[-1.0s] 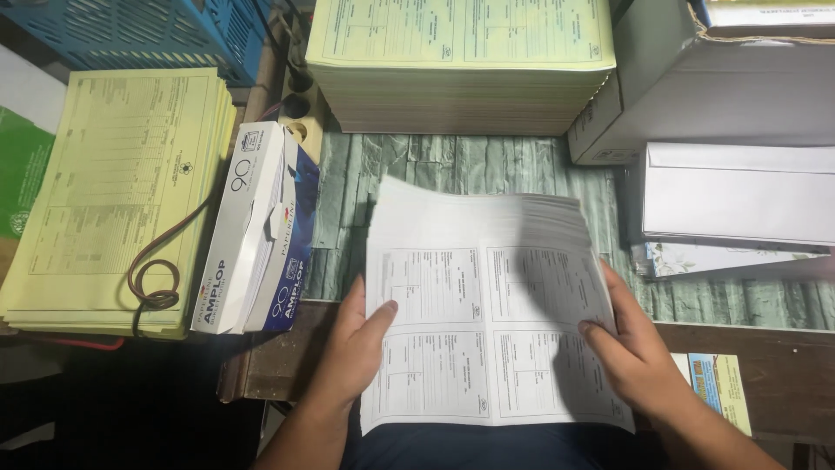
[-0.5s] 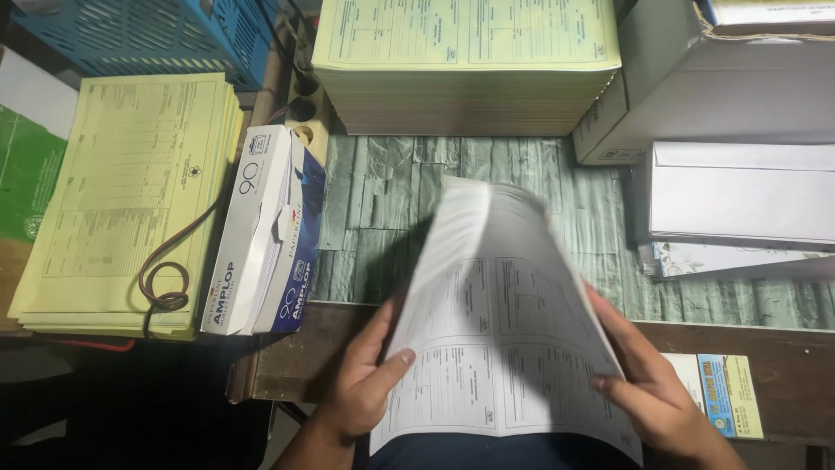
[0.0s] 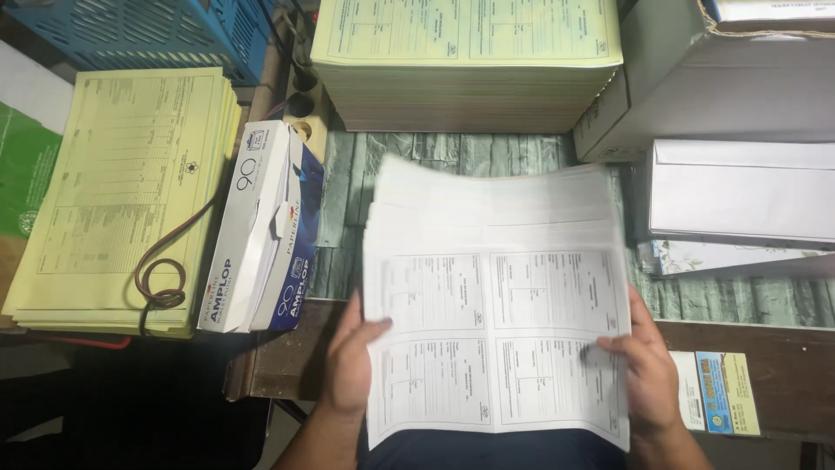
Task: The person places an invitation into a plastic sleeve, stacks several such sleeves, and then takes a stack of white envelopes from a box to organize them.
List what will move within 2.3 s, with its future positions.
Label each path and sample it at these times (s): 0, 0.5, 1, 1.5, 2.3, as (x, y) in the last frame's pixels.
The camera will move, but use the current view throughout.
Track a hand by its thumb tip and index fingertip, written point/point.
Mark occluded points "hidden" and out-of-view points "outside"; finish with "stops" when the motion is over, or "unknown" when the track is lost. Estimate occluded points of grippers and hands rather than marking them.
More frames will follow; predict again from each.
stack of white printed forms: (494, 307) (493, 310) (490, 301) (499, 252) (520, 249)
left hand: (390, 330)/(384, 283) (410, 346)/(396, 276) (382, 315)/(389, 276) (378, 291)/(381, 258) (366, 282)/(329, 232)
right hand: (604, 353)/(609, 277) (582, 383)/(595, 290) (602, 353)/(605, 276) (616, 299)/(627, 248) (659, 258)/(685, 225)

